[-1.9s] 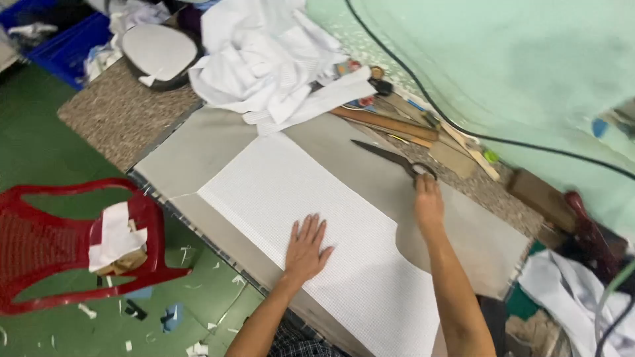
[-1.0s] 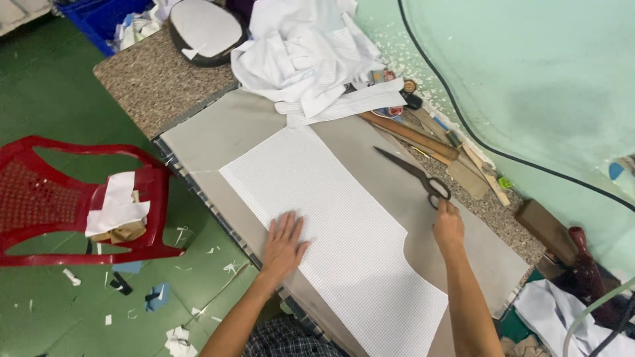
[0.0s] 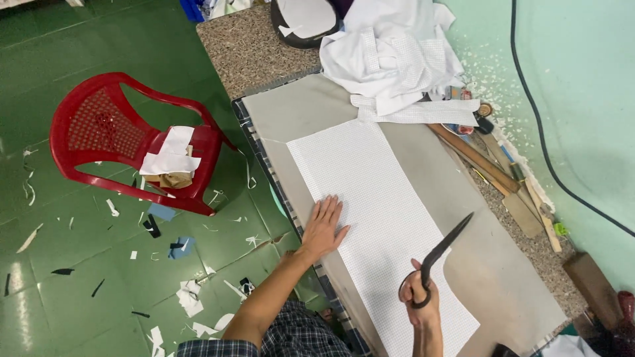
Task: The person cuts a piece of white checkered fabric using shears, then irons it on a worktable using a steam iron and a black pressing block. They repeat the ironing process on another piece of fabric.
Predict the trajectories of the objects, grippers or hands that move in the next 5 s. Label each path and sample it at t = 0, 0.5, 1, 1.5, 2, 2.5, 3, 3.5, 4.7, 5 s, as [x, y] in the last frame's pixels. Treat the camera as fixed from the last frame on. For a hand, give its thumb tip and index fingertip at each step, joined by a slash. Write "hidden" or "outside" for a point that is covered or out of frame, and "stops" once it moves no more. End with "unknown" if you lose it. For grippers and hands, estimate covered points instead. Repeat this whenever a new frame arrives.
large black tailor's shears: [432, 258] [309, 219] [253, 179] [252, 174] [284, 273] outside outside outside outside outside
left hand: [349, 227]/[341, 202] [297, 180]/[300, 163] [275, 140]/[275, 114] [273, 141]/[274, 115] [270, 137]/[272, 112] [373, 291]/[393, 265] outside/[442, 352] stops
right hand: [416, 270]/[415, 261] [292, 240]/[290, 236] [241, 193]/[234, 201] [234, 181]/[236, 194] [251, 280]/[254, 280] outside outside outside outside outside

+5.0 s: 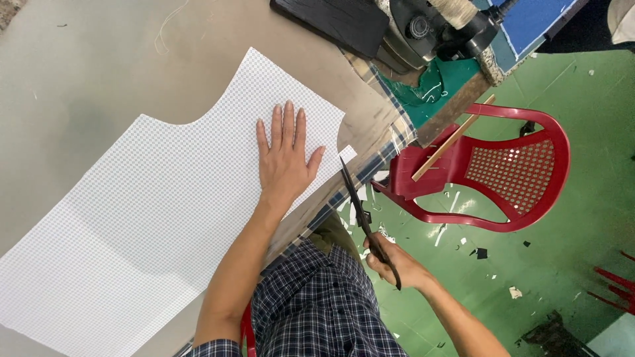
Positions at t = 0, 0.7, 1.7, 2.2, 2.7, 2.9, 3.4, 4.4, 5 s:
large black tailor's shears: [364, 220] [353, 212] [350, 209] [344, 208] [344, 201] [340, 199] [327, 200] [322, 197] [408, 228]
right hand: [366, 255]/[366, 253] [350, 248]/[353, 252] [345, 244]/[349, 252] [334, 239]/[338, 251] [337, 234]/[339, 240] [330, 232]/[328, 240] [318, 227]/[308, 241] [314, 221]/[300, 230] [402, 237]/[381, 230]

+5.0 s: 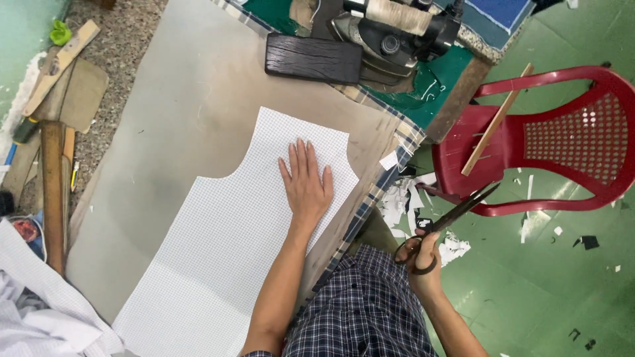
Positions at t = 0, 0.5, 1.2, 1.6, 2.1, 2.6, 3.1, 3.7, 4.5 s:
large black tailor's shears: [440, 224] [444, 182] [312, 164] [289, 218] [293, 247] [272, 232] [161, 178] [133, 200] [139, 204]
white checkered fabric panel: [230, 238] [230, 238] [230, 238] [230, 238] [230, 238] [230, 238] [230, 238] [238, 252] [249, 280]
left hand: [328, 168]/[308, 143] [337, 168]/[314, 143] [304, 234]/[275, 231] [291, 311]/[270, 320] outside outside outside outside [213, 354]/outside
right hand: [435, 234]/[416, 231] [433, 194]/[419, 194] [341, 172]/[335, 161] [318, 207]/[319, 198] [307, 241]/[312, 239] [296, 226]/[311, 221] [209, 173]/[192, 150] [190, 174]/[167, 156] [319, 251]/[330, 241]

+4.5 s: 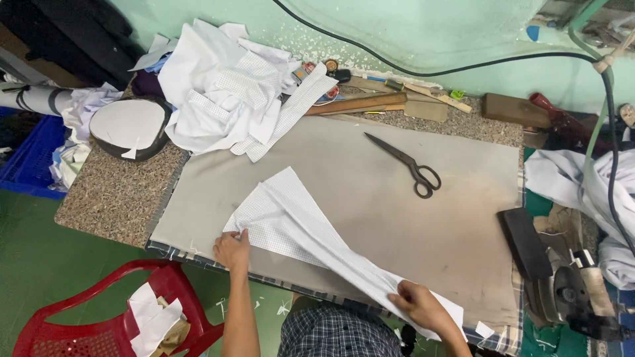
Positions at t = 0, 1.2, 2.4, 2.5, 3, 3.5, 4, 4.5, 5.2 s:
white checkered fabric panel: [322, 243] [228, 328] [369, 223] [357, 226] [349, 237] stops
steam iron: [583, 296] [583, 296] [583, 296] [583, 296] [583, 296] [583, 296] [583, 296] [572, 287] [529, 298]
black pressing block: [525, 244] [525, 244] [525, 244] [525, 244] [525, 244] [525, 244] [525, 244] [500, 268] [348, 278]
left hand: [245, 230]/[237, 235] [181, 279]/[179, 275] [333, 270]/[331, 245] [315, 287]/[314, 259] [332, 257]/[327, 230] [331, 282]/[326, 253] [485, 290]/[496, 263] [497, 285]/[512, 262] [351, 296]/[361, 269]

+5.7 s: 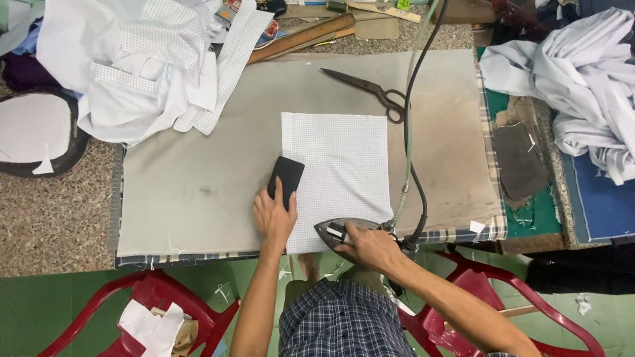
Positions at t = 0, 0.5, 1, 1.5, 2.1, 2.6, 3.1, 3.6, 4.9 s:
steam iron: [355, 241] [371, 195] [403, 157] [420, 116] [456, 167] [454, 164] [443, 167] [378, 166] [309, 119]
black pressing block: [284, 186] [283, 187] [291, 188] [379, 202] [360, 161] [359, 120] [315, 211] [251, 141] [264, 150]
left hand: [294, 193]/[278, 179] [295, 194]/[278, 180] [303, 203]/[288, 183] [385, 216]/[384, 194] [369, 174]/[363, 151] [370, 133]/[361, 112] [331, 220]/[321, 199] [271, 143]/[255, 126] [276, 161]/[269, 136]
right hand: [342, 244]/[350, 228] [360, 190]/[372, 183] [386, 144]/[400, 140] [404, 96]/[420, 94] [454, 148]/[464, 139] [475, 195]/[471, 169] [437, 147]/[440, 151] [369, 156]/[376, 144] [292, 103]/[307, 102]

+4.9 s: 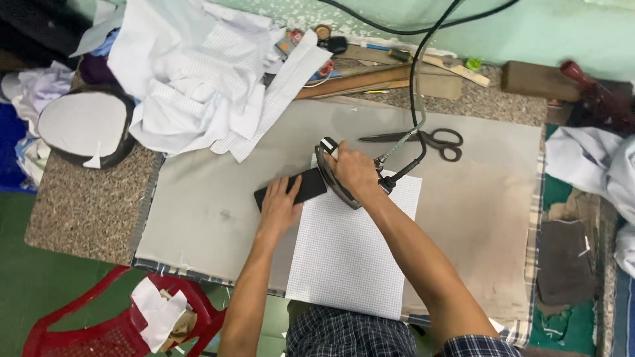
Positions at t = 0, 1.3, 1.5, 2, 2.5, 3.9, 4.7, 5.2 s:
steam iron: [342, 174] [480, 240] [484, 245] [482, 244] [428, 233] [427, 218] [513, 263] [528, 288]
black pressing block: [292, 190] [402, 178] [401, 177] [373, 178] [303, 240] [356, 255] [435, 215] [503, 207]
left hand: [300, 204]/[300, 177] [397, 193]/[414, 164] [395, 192]/[413, 165] [373, 189]/[384, 164] [312, 236]/[299, 223] [366, 268]/[356, 241] [441, 214]/[430, 196] [463, 213]/[467, 195]
right hand: [328, 156]/[344, 157] [480, 218]/[491, 225] [487, 242]/[509, 231] [491, 271]/[502, 252] [416, 214]/[431, 203] [423, 192]/[437, 200] [499, 245]/[508, 248] [513, 272]/[522, 273]

